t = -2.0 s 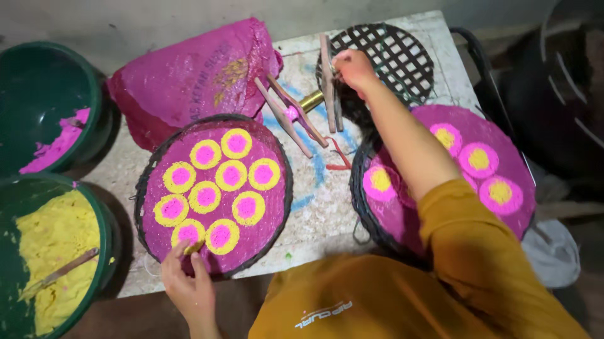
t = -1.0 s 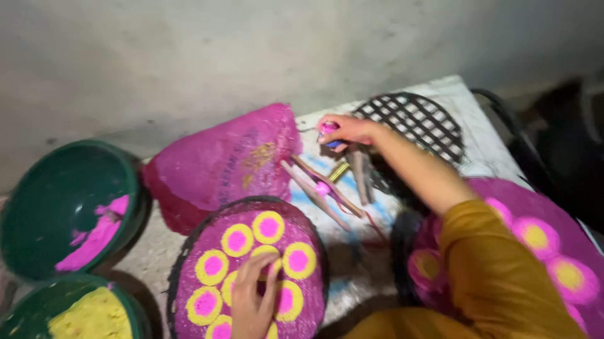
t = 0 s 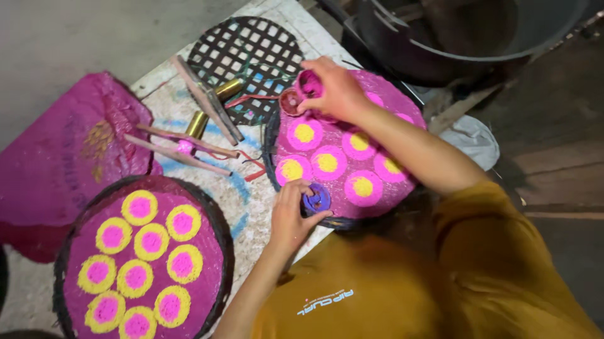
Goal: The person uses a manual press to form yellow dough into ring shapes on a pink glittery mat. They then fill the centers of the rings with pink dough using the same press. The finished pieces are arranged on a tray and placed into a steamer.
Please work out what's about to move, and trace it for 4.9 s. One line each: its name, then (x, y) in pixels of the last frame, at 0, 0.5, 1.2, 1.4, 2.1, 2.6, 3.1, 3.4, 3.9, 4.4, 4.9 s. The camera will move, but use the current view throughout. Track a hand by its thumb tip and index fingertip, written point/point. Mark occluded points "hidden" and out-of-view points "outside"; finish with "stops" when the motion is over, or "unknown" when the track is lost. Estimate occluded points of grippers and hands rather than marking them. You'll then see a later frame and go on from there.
round woven lattice tray: (245, 68) (245, 68) (244, 78) (252, 80) (203, 33) (162, 20) (224, 92) (337, 138) (337, 145) (341, 133) (341, 133)
small blue cup: (316, 199) (319, 198) (294, 198) (294, 198) (294, 198) (294, 198) (294, 198) hidden hidden hidden hidden
small magenta cup: (311, 85) (418, 143) hidden hidden hidden hidden hidden hidden hidden hidden hidden
left hand: (330, 212)/(307, 192) (333, 215)/(311, 179) (192, 264)/(173, 257) (166, 283)/(147, 277) (166, 252)/(152, 245) (170, 246)/(156, 236) (167, 179)/(137, 163) (262, 173)/(248, 156) (277, 173)/(255, 157) (95, 322)/(65, 325) outside
right hand: (300, 112)/(304, 65) (398, 159)/(418, 120) (268, 63)/(282, 63) (270, 62)/(281, 65) outside outside (343, 36)/(338, 31) (414, 123)/(412, 113) (406, 130)/(405, 122) (236, 217)/(224, 208) (171, 204)/(175, 195)

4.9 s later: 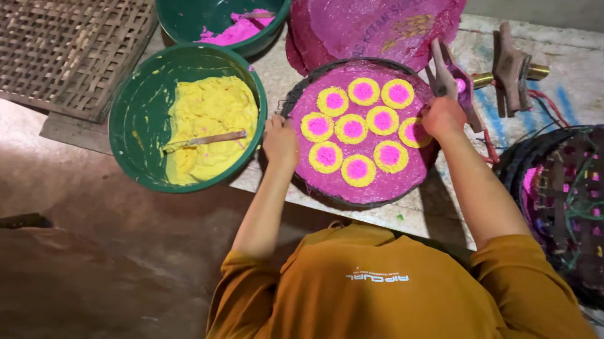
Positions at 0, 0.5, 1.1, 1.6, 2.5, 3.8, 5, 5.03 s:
pink mat with yellow dough rings: (359, 132) (357, 135) (360, 136) (422, 129) outside outside outside outside
string-handled tray stack with pink dough rings: (552, 207) (552, 207) (552, 207) (552, 207) (552, 207) (552, 207) (550, 237) (554, 238)
left hand: (291, 133)/(290, 126) (286, 123)/(286, 123) (294, 122)/(289, 118) (371, 69)/(369, 66) outside (516, 159)/(521, 151) outside outside
right hand: (422, 113)/(428, 110) (423, 104)/(427, 104) (421, 96)/(425, 96) (535, 102)/(535, 102) outside outside outside outside

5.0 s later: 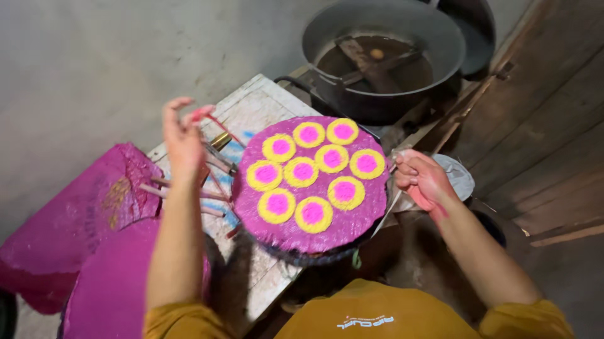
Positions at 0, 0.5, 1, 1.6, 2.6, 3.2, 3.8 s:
pink mat with yellow dough rings: (310, 181) (268, 53) (384, 9) outside outside stops
string-handled tray stack with pink dough rings: (310, 252) (290, 181) (392, 93) (389, 57) outside stops
large metal steamer lid: (475, 36) (475, 36) (475, 36) (475, 36) (475, 36) outside outside
left hand: (198, 121)/(187, 99) outside outside outside outside (261, 65)/(251, 64) outside
right hand: (405, 160)/(401, 160) outside unknown

